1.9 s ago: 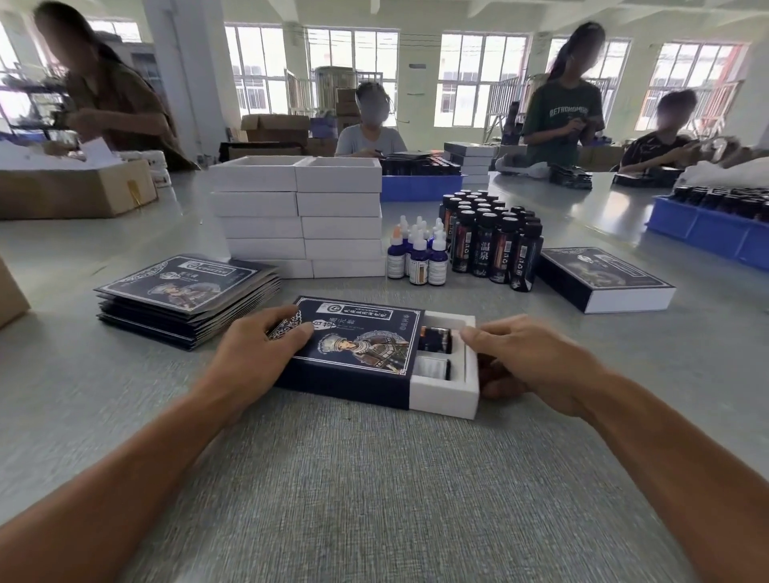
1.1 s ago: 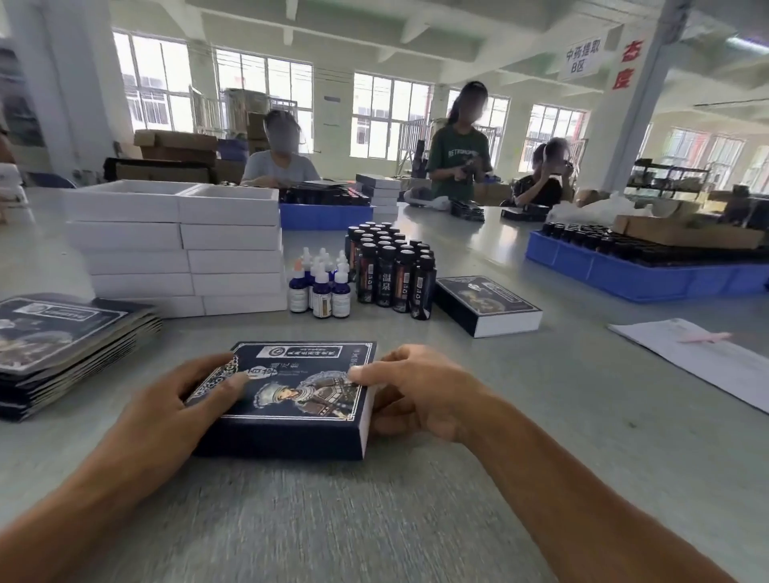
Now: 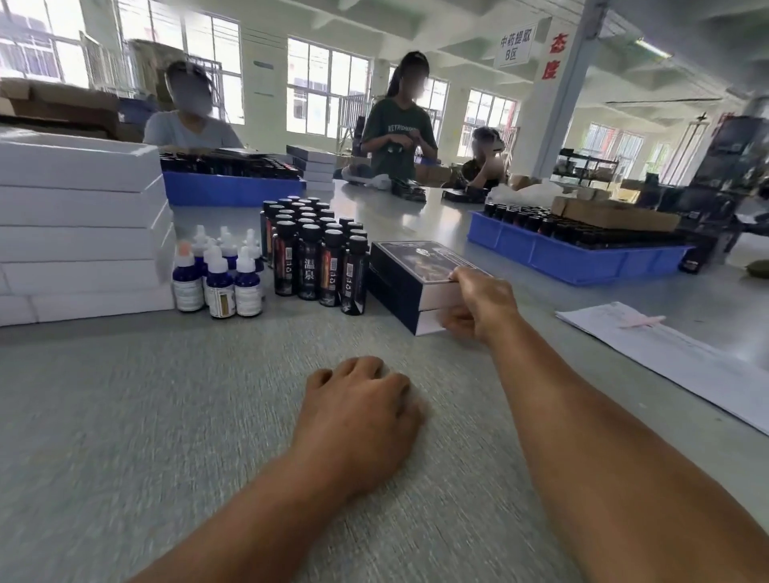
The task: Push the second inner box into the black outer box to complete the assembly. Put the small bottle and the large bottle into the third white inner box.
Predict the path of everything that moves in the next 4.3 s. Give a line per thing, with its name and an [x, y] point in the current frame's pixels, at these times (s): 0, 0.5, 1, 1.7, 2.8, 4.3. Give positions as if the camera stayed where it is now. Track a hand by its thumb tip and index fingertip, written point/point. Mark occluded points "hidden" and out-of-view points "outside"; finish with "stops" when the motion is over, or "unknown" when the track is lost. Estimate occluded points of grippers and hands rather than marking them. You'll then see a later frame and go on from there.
white inner box: [442, 296] [450, 295] [460, 293] stops
white inner box: [84, 160] [84, 160] [84, 160] [84, 160] [115, 398] [144, 420]
small blue dropper bottle: [248, 288] [248, 288] [248, 288] [248, 288] [248, 288] [178, 290]
left hand: [422, 394]/[410, 379] [416, 395]/[407, 383] [314, 451]/[310, 424] outside [63, 548]/[108, 453] outside/[28, 389]
right hand: [446, 278]/[452, 288] [463, 270]/[459, 306] [308, 350]/[332, 388] [203, 369]/[230, 374] [230, 367]/[241, 379] [140, 303]/[171, 311]

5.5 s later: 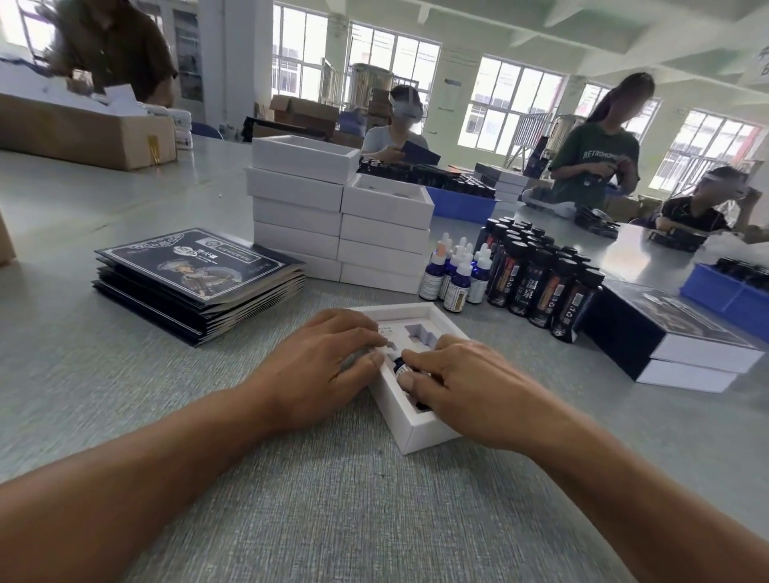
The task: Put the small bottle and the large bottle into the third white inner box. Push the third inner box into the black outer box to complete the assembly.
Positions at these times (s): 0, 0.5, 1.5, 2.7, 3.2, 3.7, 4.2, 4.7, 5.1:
white inner box: [411, 375] [419, 376] [516, 365] [489, 373] [488, 378] [397, 405] [398, 403] [349, 355] [338, 344]
small blue dropper bottle: [406, 375] [411, 380] [497, 394] stops
large black bottle: [576, 305] [576, 305] [580, 303] [501, 351] [497, 355] [400, 368] [346, 321] stops
black printed outer box: [196, 263] [196, 263] [196, 263] [196, 263] [196, 263] [196, 263] [216, 266] [219, 269] [222, 261]
left hand: [380, 351]/[388, 340] [386, 349]/[394, 337] [524, 367]/[516, 355] [502, 370]/[500, 362] [518, 380]/[494, 377] [432, 462]/[428, 397] [172, 226]/[148, 222] [184, 243]/[156, 217] [189, 207]/[162, 183]
right hand: [398, 369]/[404, 381] [410, 379]/[415, 398] [555, 315]/[578, 328] [494, 362]/[495, 352] [496, 370]/[487, 337] [419, 379]/[389, 342] [427, 364]/[443, 341] [379, 323]/[416, 313] [380, 316]/[414, 348]

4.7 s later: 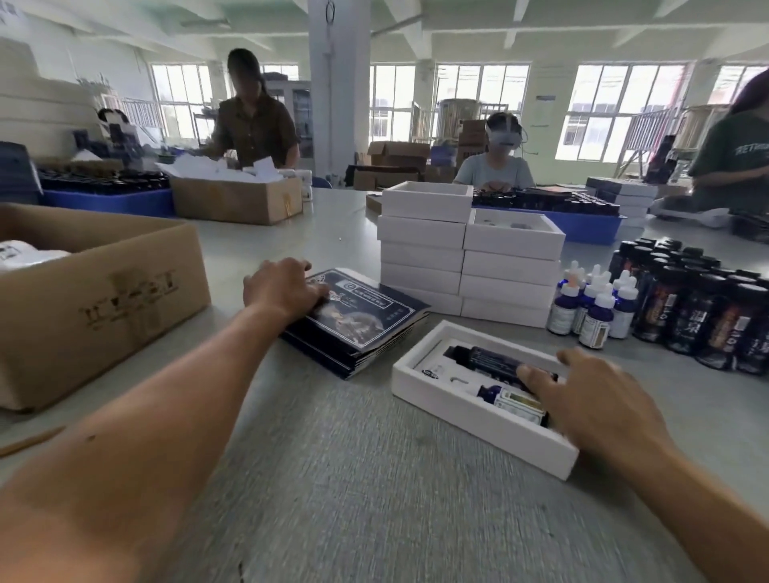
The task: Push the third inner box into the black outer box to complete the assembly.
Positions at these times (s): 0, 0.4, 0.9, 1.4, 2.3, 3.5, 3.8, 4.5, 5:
white inner box: [487, 394] [475, 383] [544, 404] outside outside outside outside [760, 497] outside
small blue dropper bottle: [509, 402] [509, 402] [562, 409] outside outside outside outside hidden hidden
large black bottle: [493, 364] [493, 364] [536, 374] [743, 418] outside [745, 440] [710, 440] hidden hidden
black printed outer box: [354, 308] [360, 301] [398, 304] [559, 418] [490, 391] [495, 399] [504, 404] [563, 424] [616, 439]
left hand: [330, 286]/[307, 266] [338, 257]/[316, 237] [373, 245]/[365, 225] [517, 394]/[515, 368] [416, 356]/[436, 345] [413, 362]/[431, 349] [450, 359]/[445, 342] [508, 388]/[482, 354] [558, 406]/[545, 384]
right hand: [518, 362]/[555, 351] [518, 354]/[557, 389] [593, 382]/[593, 401] outside outside outside [759, 444]/[757, 467] [646, 439]/[629, 457] [683, 443]/[692, 446]

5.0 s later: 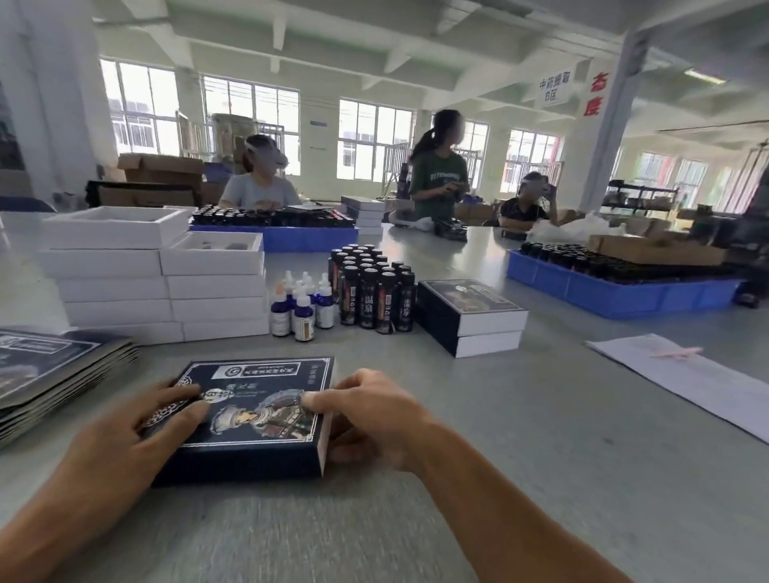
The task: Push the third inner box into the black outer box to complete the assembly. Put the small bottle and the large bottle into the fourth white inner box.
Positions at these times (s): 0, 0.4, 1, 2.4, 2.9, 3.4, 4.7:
white inner box: [327, 427] [485, 297] [484, 303] [492, 302] stops
black printed outer box: [246, 415] [440, 261] [472, 285] stops
white inner box: [118, 226] [118, 226] [118, 226] [135, 223] [142, 217] [235, 387] [266, 390]
small blue dropper bottle: [303, 320] [303, 320] [303, 320] [303, 320] [303, 320] [303, 320] [266, 326]
left hand: [205, 404]/[204, 387] [165, 425]/[167, 401] [143, 452]/[144, 430] [94, 225]/[109, 185] [153, 259]/[173, 233] [226, 374]/[233, 356] [202, 374]/[205, 371]
right hand: [298, 399]/[321, 398] [478, 277]/[476, 290] [490, 282]/[498, 300] [287, 379]/[304, 385] [298, 374]/[311, 385] [315, 364]/[320, 386] [254, 323]/[273, 316]

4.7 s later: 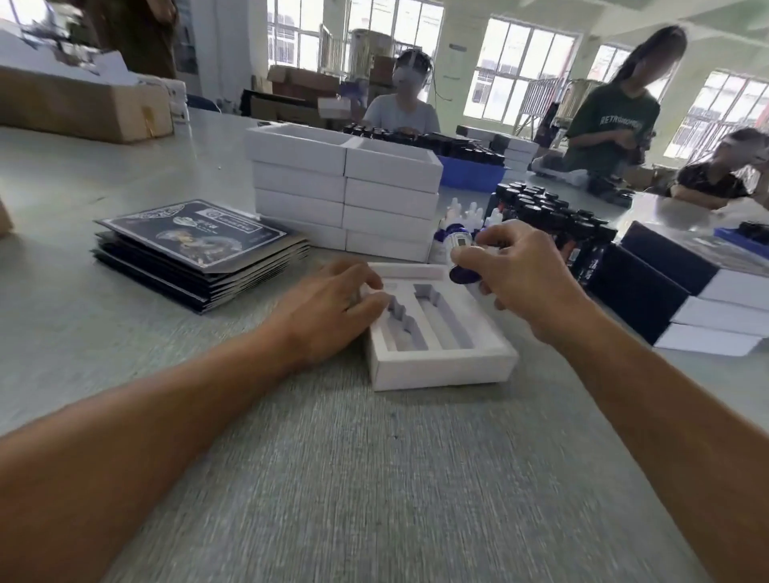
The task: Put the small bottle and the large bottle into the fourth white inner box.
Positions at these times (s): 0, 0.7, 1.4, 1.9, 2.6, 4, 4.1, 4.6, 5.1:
white inner box: [435, 325] [431, 334] [412, 338] [453, 339] [479, 340] [436, 343] [433, 343] [435, 343] [422, 350]
small blue dropper bottle: [463, 255] [412, 336] [403, 357] [451, 356] stops
large black bottle: [561, 262] [561, 262] [561, 262] [561, 262] [566, 258] [463, 313] [462, 315] [463, 319] [427, 322]
left hand: [390, 291]/[384, 288] [385, 289]/[382, 288] [417, 321]/[434, 322] [468, 324]/[473, 323] [486, 317]/[498, 311] [457, 336]/[461, 315] [456, 338]/[461, 315] [457, 339]/[461, 324] [487, 410]/[459, 338]
right hand: [451, 249]/[468, 245] [402, 330]/[404, 316] [403, 349]/[407, 357] [560, 307]/[562, 309] [547, 266]/[572, 285] [464, 319]/[465, 310] [462, 324]/[463, 315] [469, 337]/[461, 305] [455, 327]/[417, 305]

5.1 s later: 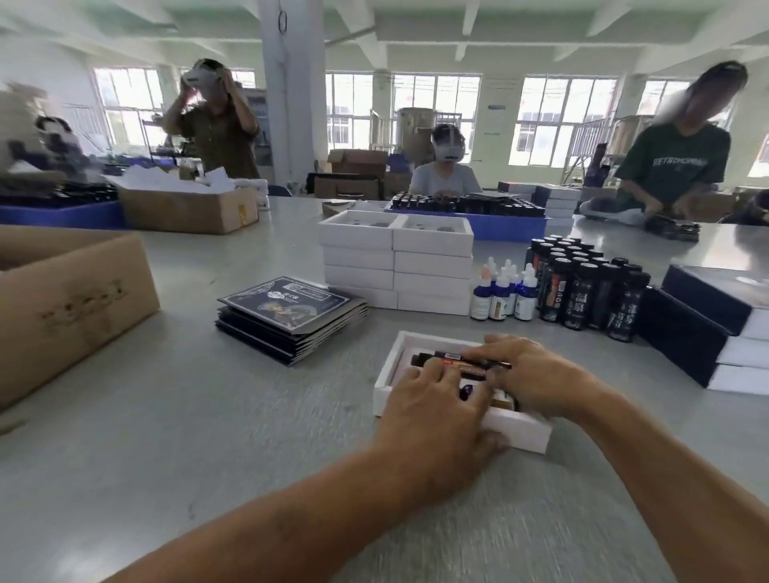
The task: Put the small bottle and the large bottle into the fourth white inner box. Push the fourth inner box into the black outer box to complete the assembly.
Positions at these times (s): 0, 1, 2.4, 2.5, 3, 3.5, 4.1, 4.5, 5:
white inner box: [463, 391] [455, 387] [597, 406] [596, 393] [582, 376] [570, 402] [573, 413] [538, 412] [513, 401]
small blue dropper bottle: [487, 396] [487, 396] [615, 404] [619, 391] [601, 380] [580, 405] [579, 418] [518, 409] hidden
large black bottle: [459, 364] [439, 360] [585, 382] [592, 371] [595, 358] [568, 378] [558, 387] [522, 384] hidden
black printed outer box: [290, 303] [291, 303] [419, 379] [419, 381] [415, 378] [415, 378] [412, 382] [425, 383] [444, 388]
left hand: [508, 436]/[484, 377] [263, 285]/[242, 283] [363, 347]/[366, 343] [365, 348]/[366, 345] [359, 345]/[360, 343] [357, 344]/[357, 345] [354, 348]/[357, 347] [393, 356]/[380, 334] [409, 363]/[388, 339]
right hand: [483, 368]/[450, 350] [470, 363]/[439, 343] [656, 392]/[658, 392] [663, 387]/[665, 389] [656, 391]/[659, 387] [628, 392]/[637, 384] [619, 396]/[620, 386] [573, 383]/[561, 397] [502, 403]/[493, 395]

